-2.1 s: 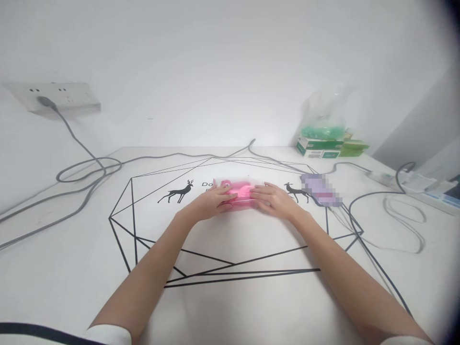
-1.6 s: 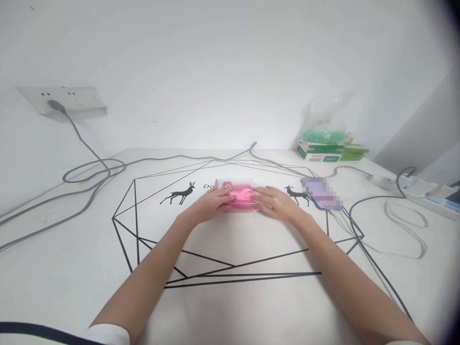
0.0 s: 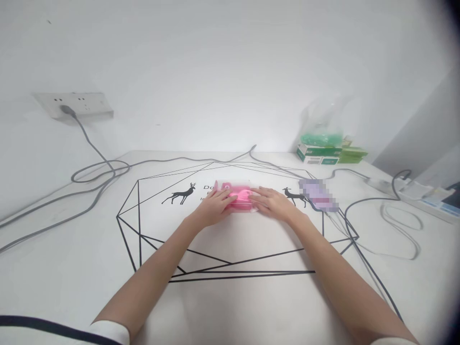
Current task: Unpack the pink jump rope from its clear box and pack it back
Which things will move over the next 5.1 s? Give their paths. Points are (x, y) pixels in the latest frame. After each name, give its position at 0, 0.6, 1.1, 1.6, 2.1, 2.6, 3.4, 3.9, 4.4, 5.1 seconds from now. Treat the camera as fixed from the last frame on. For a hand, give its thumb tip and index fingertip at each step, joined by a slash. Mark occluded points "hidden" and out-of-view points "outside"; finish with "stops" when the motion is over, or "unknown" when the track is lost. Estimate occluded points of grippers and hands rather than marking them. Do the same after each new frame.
left hand: (233, 208)/(238, 200) (248, 208)/(251, 195) (247, 207)/(249, 194) (244, 208)/(248, 194) (247, 207)/(246, 185) (244, 206)/(246, 191) (251, 210)/(248, 191) (254, 215)/(248, 190) (249, 211)/(248, 192) (247, 211)/(247, 194)
right hand: (257, 204)/(248, 198) (266, 196)/(257, 191) (258, 198)/(248, 194) (253, 199)/(246, 187) (253, 203)/(244, 196) (257, 200)/(250, 199) (261, 204)/(251, 202) (256, 209)/(249, 203) (258, 204)/(251, 198) (265, 196)/(252, 194)

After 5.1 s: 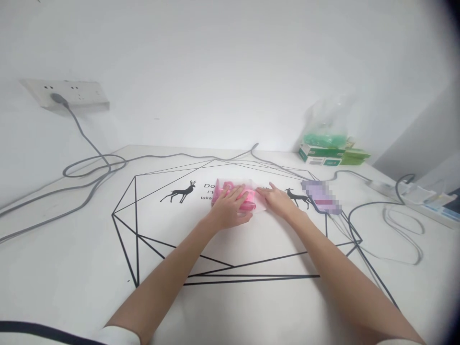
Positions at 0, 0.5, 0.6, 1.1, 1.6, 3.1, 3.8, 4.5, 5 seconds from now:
left hand: (249, 212)/(250, 195) (250, 216)/(249, 194) (250, 215)/(250, 193) (250, 215)/(251, 194) (251, 218)/(249, 193) (251, 217)/(253, 189) (243, 211)/(243, 193) (266, 225)/(271, 215) (268, 228)/(264, 224)
right hand: (268, 197)/(255, 195) (260, 191)/(254, 186) (257, 192)/(251, 183) (256, 189)/(249, 176) (250, 187)/(246, 177) (255, 189)/(246, 186) (251, 209)/(244, 188) (254, 205)/(245, 189) (251, 208)/(245, 189)

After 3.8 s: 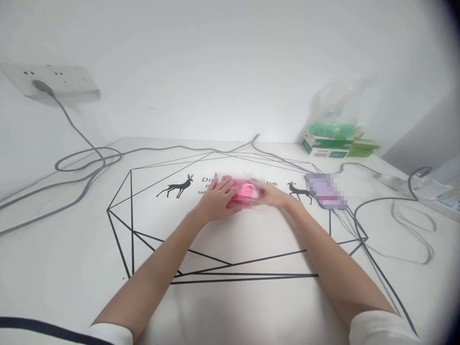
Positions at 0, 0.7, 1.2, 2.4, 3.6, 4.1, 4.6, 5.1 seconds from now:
left hand: (241, 207)/(242, 188) (265, 222)/(271, 212) (267, 225)/(264, 220) (279, 235)/(269, 215) stops

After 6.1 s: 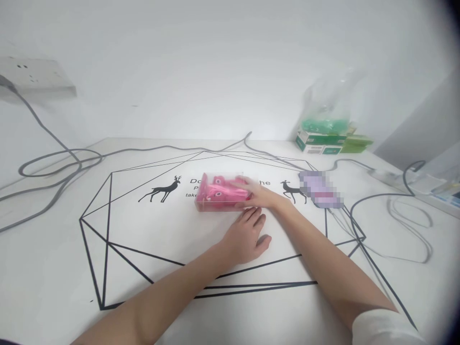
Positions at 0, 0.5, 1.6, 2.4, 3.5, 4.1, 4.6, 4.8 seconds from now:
pink jump rope: (229, 192) (230, 191) (232, 191) (235, 191) (236, 191) (241, 192) (241, 191) (245, 192)
right hand: (239, 207)/(230, 185) (242, 205)/(235, 193) (241, 206)/(233, 192) (243, 203)/(238, 194) (244, 204)/(238, 196) (248, 205)/(244, 188) (249, 205)/(244, 187) (253, 205)/(248, 191)

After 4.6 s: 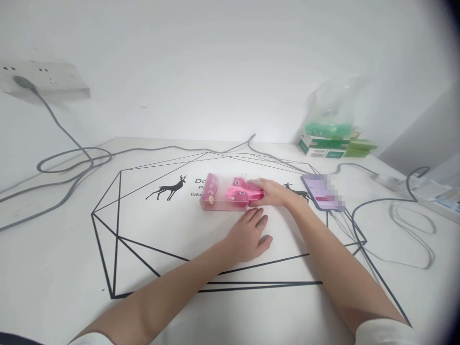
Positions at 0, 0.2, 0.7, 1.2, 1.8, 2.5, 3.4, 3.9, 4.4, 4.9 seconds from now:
pink jump rope: (244, 192) (248, 193) (250, 193) (251, 191) (259, 189) (272, 175) (263, 171) (246, 174) (237, 174) (233, 188)
left hand: (270, 238)/(268, 219) (270, 238)/(268, 219) (270, 238)/(268, 219) (270, 239)/(268, 219) (270, 239)/(267, 219) (269, 236)/(270, 221) (240, 189)/(240, 168) (247, 182)/(223, 157) (228, 172)/(211, 148) (223, 184)/(218, 153)
right hand: (252, 205)/(247, 188) (255, 206)/(251, 192) (257, 206)/(253, 189) (259, 206)/(255, 186) (266, 201)/(261, 181) (278, 191)/(274, 166) (269, 192)/(264, 159) (250, 196)/(248, 164) (246, 173)/(243, 167) (242, 200)/(241, 198)

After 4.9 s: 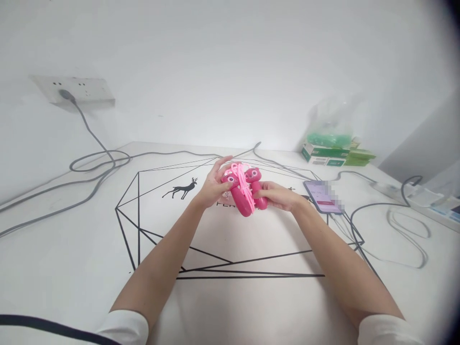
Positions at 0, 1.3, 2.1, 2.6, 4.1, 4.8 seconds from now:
left hand: (237, 183)/(232, 158) (242, 178)/(235, 165) (232, 183)/(226, 157) (233, 183)/(229, 161) (235, 177)/(227, 167) (233, 177)/(227, 165)
right hand: (253, 197)/(251, 196) (240, 204)/(238, 196) (246, 209)/(240, 202) (246, 206)/(237, 200) (246, 207)/(240, 200) (253, 212)/(242, 201)

